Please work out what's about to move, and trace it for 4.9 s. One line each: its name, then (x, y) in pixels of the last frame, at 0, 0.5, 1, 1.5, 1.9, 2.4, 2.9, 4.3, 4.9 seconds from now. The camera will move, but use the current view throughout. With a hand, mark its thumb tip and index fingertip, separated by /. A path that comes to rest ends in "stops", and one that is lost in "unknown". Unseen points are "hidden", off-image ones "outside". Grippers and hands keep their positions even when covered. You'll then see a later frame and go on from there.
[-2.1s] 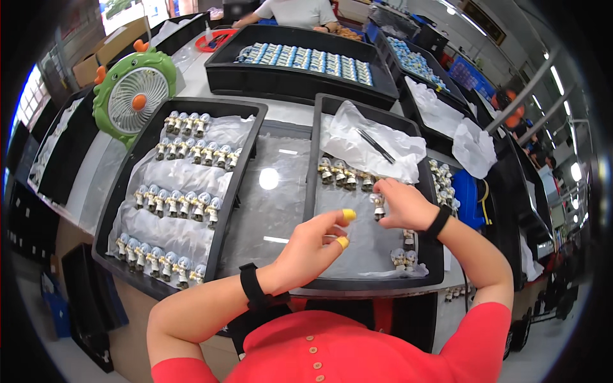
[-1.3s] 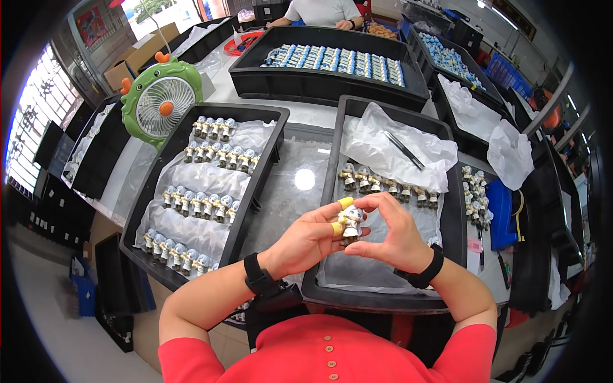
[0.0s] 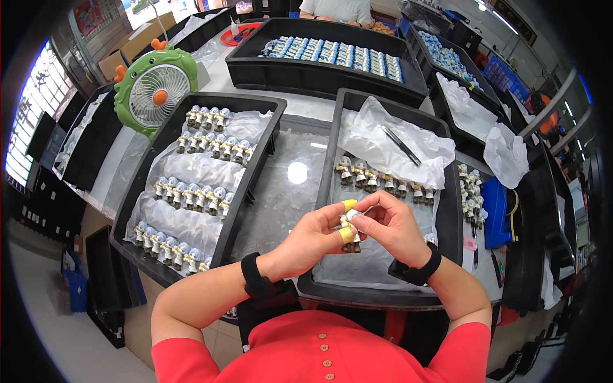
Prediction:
small white and gold figurine with pale blue hair: (351, 230) (351, 225) (350, 215) (351, 213) (352, 209) (352, 210) (347, 215) (343, 225) (346, 220)
left hand: (354, 229)/(360, 204) (351, 226)/(358, 196) (344, 227)/(348, 186) (346, 226)/(348, 186) (343, 219)/(345, 180) (347, 221)/(344, 181) (338, 204)/(355, 193) (331, 203)/(356, 194) (333, 196)/(358, 195)
right hand: (360, 215)/(357, 212) (385, 195)/(376, 202) (354, 245)/(353, 192) (356, 242)/(351, 192) (355, 239)/(353, 187) (354, 240)/(355, 188) (352, 241)/(359, 189) (340, 256)/(347, 199) (345, 253)/(348, 195)

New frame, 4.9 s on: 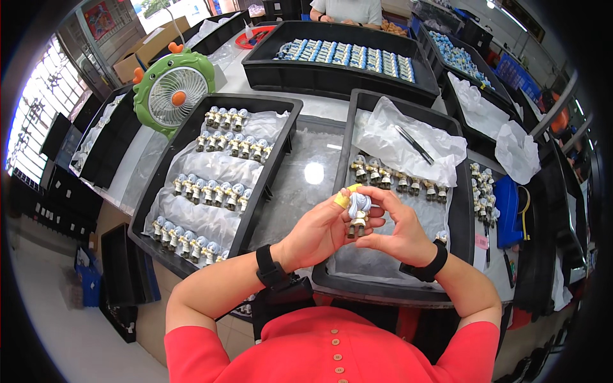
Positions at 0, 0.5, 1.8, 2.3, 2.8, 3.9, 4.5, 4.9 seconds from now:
small white and gold figurine with pale blue hair: (358, 214) (359, 208) (255, 116) (254, 120) stops
left hand: (346, 191)/(370, 191) (343, 190)/(364, 180) (254, 121)/(248, 112) (255, 120)/(247, 112) (239, 126)/(242, 122) (302, 231)/(313, 209) (346, 267)/(358, 249) (350, 242)/(360, 233)
right hand: (358, 247)/(361, 191) (363, 237)/(373, 202) (388, 206)/(387, 187) (387, 206)/(386, 188) (387, 204)/(385, 191) (396, 180)/(395, 174) (418, 159)/(421, 147) (426, 154)/(427, 144)

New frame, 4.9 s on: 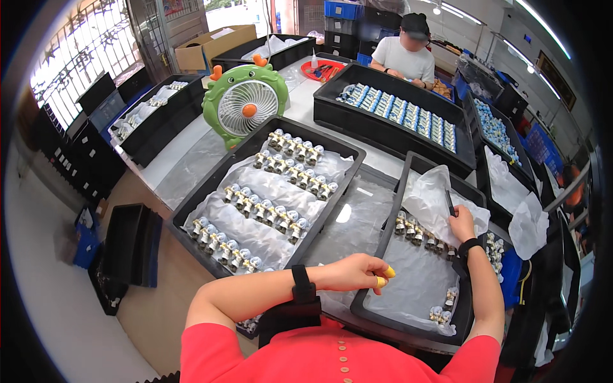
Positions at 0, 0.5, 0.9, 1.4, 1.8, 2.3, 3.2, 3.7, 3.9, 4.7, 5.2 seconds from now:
pair of black pens: (451, 205) (407, 285) (405, 288) (405, 289) (405, 289) (405, 288) hidden hidden hidden (405, 286) (405, 286)
white tissue paper sheet: (441, 205) (441, 205) (441, 205) (441, 205) (442, 203) (443, 203) (376, 250) (387, 268) (394, 260) (283, 268) (260, 263)
left hand: (384, 283)/(391, 277) (386, 281)/(392, 275) (385, 280)/(394, 275) (386, 281)/(393, 275) (387, 281)/(394, 275) (387, 281)/(394, 275) (372, 221)/(379, 221) (374, 222)/(387, 235) (366, 215)/(380, 225) (264, 188)/(268, 189) (247, 192)/(253, 185)
right hand: (451, 218)/(454, 210) (417, 295)/(417, 284) (425, 248)/(431, 233) (433, 228)/(438, 214) (442, 219)/(444, 211) (439, 203)/(444, 202) (369, 283)/(370, 273) (420, 232)/(420, 225) (431, 228)/(429, 221) (372, 200)/(379, 157) (305, 220)/(307, 189)

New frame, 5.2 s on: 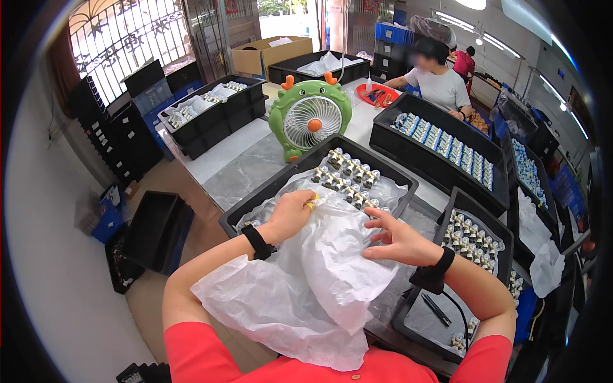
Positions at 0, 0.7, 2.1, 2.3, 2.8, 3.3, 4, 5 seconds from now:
white tissue paper sheet: (311, 273) (312, 273) (323, 270) (341, 275) (360, 287) (348, 306) (321, 291) (319, 302)
left hand: (308, 203)/(313, 197) (307, 188)/(310, 182) (294, 203)/(296, 193) (303, 264)/(305, 243) (346, 220)/(344, 209) (352, 252)/(361, 240) (320, 221)/(329, 210) (322, 236)/(330, 215)
right hand: (367, 238)/(368, 209) (380, 232)/(379, 213) (387, 224)/(388, 206) (386, 215)/(385, 200) (397, 210)/(392, 191) (395, 234)/(385, 220) (405, 243)/(386, 229) (379, 259)/(380, 231)

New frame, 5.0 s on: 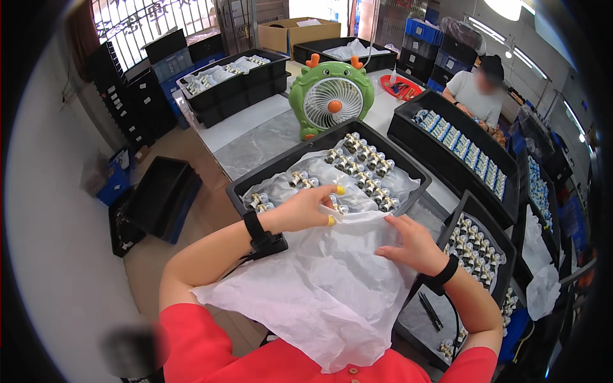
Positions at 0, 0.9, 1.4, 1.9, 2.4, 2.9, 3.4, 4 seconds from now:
white tissue paper sheet: (316, 285) (354, 337) (381, 340) (386, 336) (386, 334) (386, 333) (385, 332) (378, 333)
left hand: (328, 218)/(339, 197) (405, 281)/(410, 273) (433, 256)/(439, 269) (424, 269)/(425, 282) (422, 270)/(423, 283) (421, 269)/(422, 283) (421, 270)/(423, 283) (422, 266)/(421, 277)
right hand: (382, 250)/(387, 221) (407, 283)/(411, 268) (449, 279)/(451, 276) (444, 293)/(448, 294) (441, 291)/(445, 295) (440, 291)/(442, 293) stops

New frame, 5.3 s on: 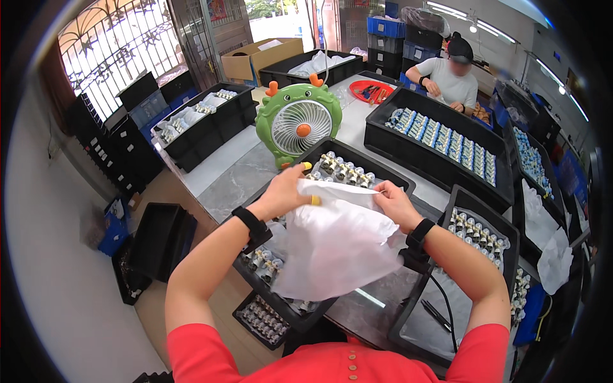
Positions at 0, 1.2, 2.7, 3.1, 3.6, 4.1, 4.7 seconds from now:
white tissue paper sheet: (337, 239) (314, 239) (318, 231) (315, 242) (313, 236) stops
left hand: (314, 201)/(303, 173) (309, 194)/(306, 168) (321, 199)/(311, 167) (320, 177)/(320, 178) (331, 194)/(314, 164) (346, 198)/(328, 169) (346, 194)/(322, 172)
right hand: (371, 194)/(372, 191) (377, 217)/(369, 214) (370, 224)/(372, 211) (333, 250)/(327, 231) (323, 292)/(323, 277) (341, 247)/(341, 233) (365, 221)/(371, 207)

